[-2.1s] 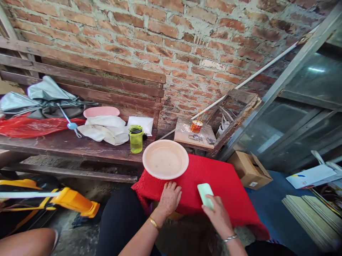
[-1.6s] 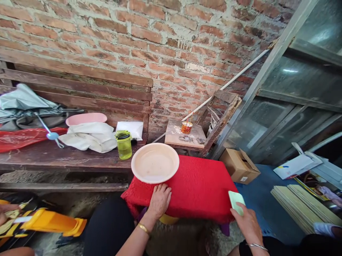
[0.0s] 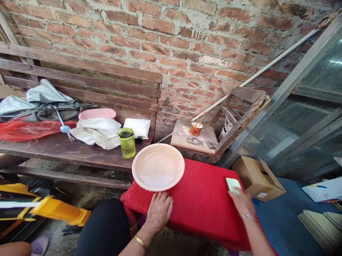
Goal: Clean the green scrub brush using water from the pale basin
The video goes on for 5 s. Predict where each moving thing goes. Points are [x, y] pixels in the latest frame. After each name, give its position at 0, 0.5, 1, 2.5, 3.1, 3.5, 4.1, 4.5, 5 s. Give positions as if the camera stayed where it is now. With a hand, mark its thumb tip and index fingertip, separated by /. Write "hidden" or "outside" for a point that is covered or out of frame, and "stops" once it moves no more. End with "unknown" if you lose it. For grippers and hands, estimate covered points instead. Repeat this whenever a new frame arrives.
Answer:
green scrub brush: [235, 187] [227, 199] [247, 207] [229, 186] [223, 169] [258, 203] [255, 215] [249, 215] [263, 220]
right hand: [231, 190]/[232, 188] [225, 208]/[225, 203] [244, 211]/[244, 208] [225, 190]/[227, 188] [221, 172]/[223, 171] [256, 205]/[258, 208] [250, 218]/[254, 219] [246, 222]/[245, 214] [259, 221]/[259, 220]

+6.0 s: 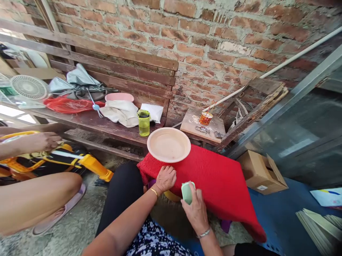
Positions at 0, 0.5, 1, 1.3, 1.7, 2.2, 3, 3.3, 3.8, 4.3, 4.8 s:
green scrub brush: [188, 193] [248, 218] [202, 199] [178, 186] [155, 173] [152, 169] [178, 187] [153, 171] [174, 180] [185, 193] [193, 197]
left hand: [175, 174]/[175, 175] [176, 174]/[176, 174] [200, 211]/[200, 195] [174, 181]/[177, 181] [150, 171]/[152, 164] [154, 175]/[153, 166] [177, 199]/[178, 182] [157, 177]/[155, 168] [175, 190]/[175, 177] [184, 207]/[186, 190] [192, 209]/[193, 192]
right hand: [186, 199]/[189, 183] [239, 214]/[255, 211] [197, 201]/[210, 191] [191, 200]/[193, 191] [214, 192]/[215, 190] [213, 194]/[213, 190] [213, 194]/[212, 192] [212, 196]/[210, 194] [214, 198]/[211, 195] stops

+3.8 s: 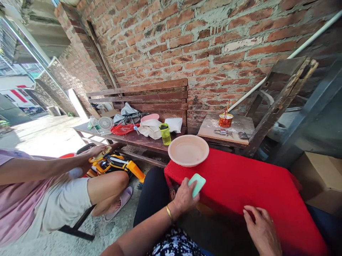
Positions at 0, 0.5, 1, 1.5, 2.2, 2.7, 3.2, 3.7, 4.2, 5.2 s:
green scrub brush: [196, 185] [209, 200] [219, 206] [214, 199] [227, 203] [236, 206] [228, 221] [222, 204] [214, 194] [211, 173]
left hand: [197, 195]/[196, 182] [209, 216]/[210, 197] [219, 220]/[218, 200] [215, 214]/[214, 195] [229, 219]/[226, 202] [238, 222]/[234, 205] [224, 238]/[224, 216] [221, 218]/[220, 200] [214, 207]/[213, 192] [214, 182]/[210, 172]
right hand: [246, 210]/[245, 208] [248, 213]/[247, 211] [248, 213]/[247, 211] [247, 213]/[247, 210] [247, 215]/[246, 210] [248, 216]/[246, 211] [245, 214]/[245, 210] [247, 215]/[246, 210] [246, 216]/[246, 209] [264, 214]/[263, 214]

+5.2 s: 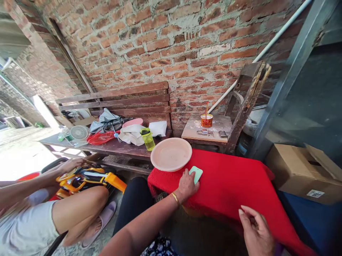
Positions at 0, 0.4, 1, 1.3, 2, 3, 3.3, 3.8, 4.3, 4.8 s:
green scrub brush: [195, 175] [229, 213] [216, 212] [217, 216] [235, 208] [226, 204] [262, 212] [259, 209] [213, 193] [218, 192]
left hand: [198, 183]/[195, 173] [231, 233]/[228, 215] [212, 203]/[223, 214] [216, 207]/[229, 232] [198, 183]/[199, 177] stops
right hand: [241, 210]/[243, 209] [249, 212]/[252, 211] [215, 215]/[208, 201] [214, 220]/[213, 200] [231, 203]/[235, 193] [224, 211]/[223, 201] [254, 218]/[260, 209] [252, 216]/[256, 208] [213, 202]/[212, 194] [216, 201]/[216, 192]

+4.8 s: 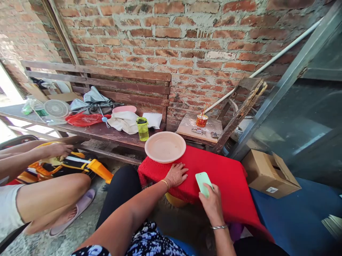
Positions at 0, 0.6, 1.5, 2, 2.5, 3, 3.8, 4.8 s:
green scrub brush: [204, 183] [235, 196] [208, 185] [193, 182] [217, 183] [224, 185] [214, 179] [214, 179]
left hand: [187, 175]/[188, 170] [187, 175]/[188, 170] [186, 174]/[188, 170] [186, 173]/[188, 170] [185, 172]/[188, 168] [182, 170]/[186, 166] stops
right hand: [202, 191]/[202, 184] [230, 200]/[233, 198] [207, 193]/[207, 188] [192, 188]/[191, 182] [213, 187]/[216, 185] [217, 186]/[220, 185] [209, 184]/[212, 181] [210, 182]/[211, 182]

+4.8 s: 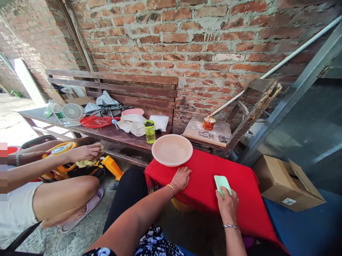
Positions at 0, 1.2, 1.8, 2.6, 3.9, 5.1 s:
green scrub brush: [223, 186] [217, 196] [228, 198] [246, 202] [218, 187] [209, 188]
right hand: [219, 189]/[219, 189] [217, 204]/[218, 200] [225, 204]/[227, 202] [240, 203]/[243, 205] [213, 191]/[215, 191] [207, 193]/[209, 193]

